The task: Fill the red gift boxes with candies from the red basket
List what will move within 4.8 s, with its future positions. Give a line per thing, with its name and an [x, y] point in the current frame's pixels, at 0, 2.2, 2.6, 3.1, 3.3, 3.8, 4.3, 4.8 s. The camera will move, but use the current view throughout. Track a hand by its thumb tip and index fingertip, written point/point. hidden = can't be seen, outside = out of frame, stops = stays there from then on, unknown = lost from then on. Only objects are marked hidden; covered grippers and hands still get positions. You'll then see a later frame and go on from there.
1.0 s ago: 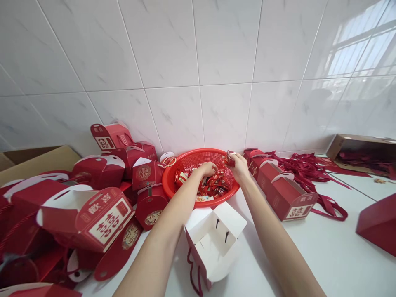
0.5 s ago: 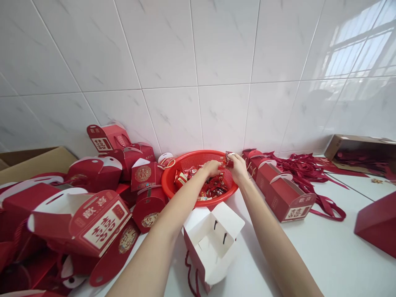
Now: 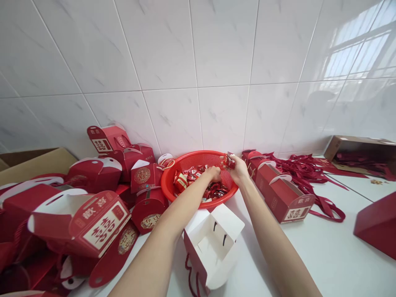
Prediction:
bunch of red wrapped candies: [228, 161] [208, 261] stops
handful of white and red wrapped candies: hidden hidden [208, 171] [211, 162] [211, 163] [211, 170] [191, 180] [199, 171]
left hand: [213, 191]/[214, 189] [208, 201]/[208, 197] [216, 179]/[216, 171] [215, 166]/[215, 164] [214, 168]/[214, 167] [213, 168]/[211, 172] [194, 183]/[197, 179] [198, 171]/[202, 171]
right hand: [228, 155]/[227, 155] [208, 178]/[208, 177] [211, 162]/[212, 167] [207, 166]/[209, 166] [208, 166]/[212, 167] [212, 172]/[212, 165] [217, 170]/[214, 166] [213, 171]/[213, 168]

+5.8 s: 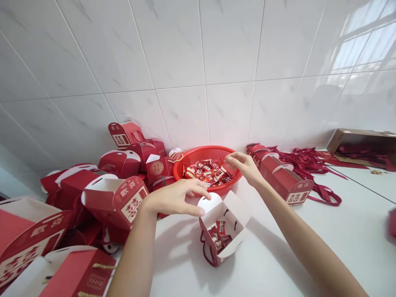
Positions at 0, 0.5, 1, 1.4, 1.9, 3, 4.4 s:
red gift box with cord handles: [222, 230] [221, 234] [222, 240] [225, 239] [262, 234] [305, 211] [312, 210]
red gift box with double-happiness label: [116, 202] [116, 202] [116, 202] [116, 202] [116, 202] [127, 203] [208, 250]
left hand: [205, 215]/[212, 204] [211, 227]/[217, 193] [223, 219]/[210, 226] [226, 239]/[220, 228] [251, 251]/[246, 231] [137, 191]/[136, 182] [205, 226]/[189, 235]
right hand: [226, 158]/[226, 161] [231, 231]/[223, 216] [227, 211]/[223, 213] [228, 215]/[225, 210] [261, 240]/[259, 214] [293, 196]/[298, 181] [228, 261]/[221, 239]

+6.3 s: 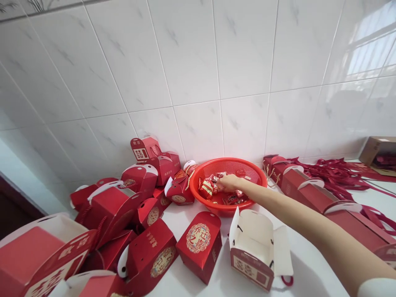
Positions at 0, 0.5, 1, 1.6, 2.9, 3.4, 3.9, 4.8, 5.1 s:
red and gold snack packet: hidden hidden hidden hidden hidden [242, 166] [233, 167] [246, 161] [247, 162]
handful of small red candies: hidden hidden hidden [225, 176] [218, 183] [223, 168] [225, 168] [229, 179] [230, 180]
right hand: [224, 192]/[222, 191] [239, 176]/[239, 175] [239, 177]/[240, 175] [239, 172]/[243, 172] [238, 171]/[242, 171] [238, 166]/[238, 169] [236, 163]/[235, 161] [239, 162]/[241, 162] [241, 160]/[242, 162]

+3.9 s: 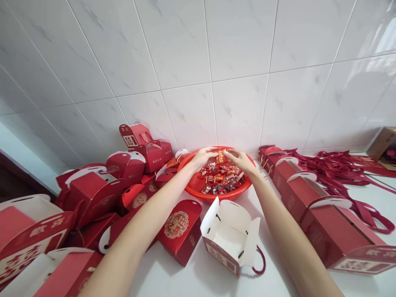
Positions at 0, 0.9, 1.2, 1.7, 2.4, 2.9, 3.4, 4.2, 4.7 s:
red and gold snack packet: [222, 157] [235, 151] [235, 152] [238, 148] [246, 136] [242, 139] [240, 146] [228, 201] [220, 241]
handful of small red candies: [212, 158] [212, 169] [212, 170] [226, 178] [224, 174] [223, 175] [203, 174] hidden hidden
left hand: [219, 155]/[221, 152] [202, 167]/[199, 164] [152, 129]/[156, 138] [234, 176]/[229, 182] [224, 183]/[224, 176] [227, 181]/[222, 179] [214, 167]/[211, 172] [212, 240]/[217, 217] [205, 264]/[220, 222]
right hand: [223, 153]/[223, 151] [227, 152]/[228, 152] [228, 150]/[229, 152] [233, 144]/[235, 148] [241, 132]/[243, 137] [235, 137]/[237, 141] [233, 146]/[231, 148] [219, 216]/[215, 198] [250, 248]/[236, 217]

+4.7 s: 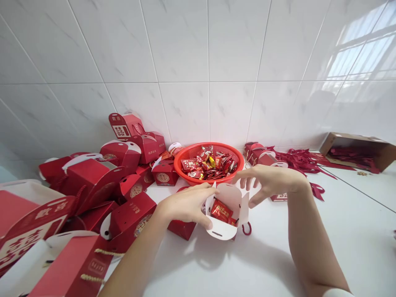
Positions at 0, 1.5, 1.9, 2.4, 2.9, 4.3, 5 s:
red gift box with double-happiness label: [226, 212] [224, 215] [225, 214] [231, 215] [238, 216] [300, 202] [300, 202]
red gift box with round gold emblem: [183, 224] [183, 224] [183, 224] [183, 224] [183, 224] [181, 212] [215, 215]
left hand: [212, 226]/[220, 199] [224, 209]/[225, 200] [225, 211]/[225, 200] [231, 210]/[233, 186] [240, 196]/[242, 186] [187, 191]/[185, 182] [207, 229]/[228, 190]
right hand: [248, 208]/[235, 190] [238, 194]/[233, 195] [241, 209]/[234, 194] [251, 194]/[246, 184] [238, 203]/[243, 201] [304, 185]/[309, 185] [227, 202]/[224, 191]

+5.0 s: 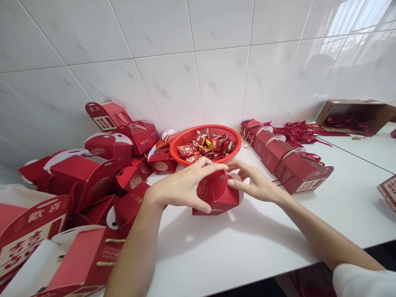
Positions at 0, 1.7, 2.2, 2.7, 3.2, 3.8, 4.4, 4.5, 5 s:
red gift box with round gold emblem: [217, 194] [220, 204] [214, 201] [217, 188] [216, 192] stops
left hand: [210, 208]/[227, 168] [214, 205]/[221, 179] [197, 216]/[206, 189] [202, 200]/[200, 182] [203, 164]/[202, 168] [211, 167]/[213, 161] [210, 146]/[208, 141] [211, 143]/[208, 140] [206, 136]/[203, 139]
right hand: [227, 180]/[223, 171] [233, 220]/[220, 175] [233, 214]/[222, 176] [234, 188]/[227, 165] [211, 149]/[210, 150] [210, 156]/[211, 154] [211, 130]/[212, 136] [209, 132]/[210, 135] [210, 132]/[213, 133]

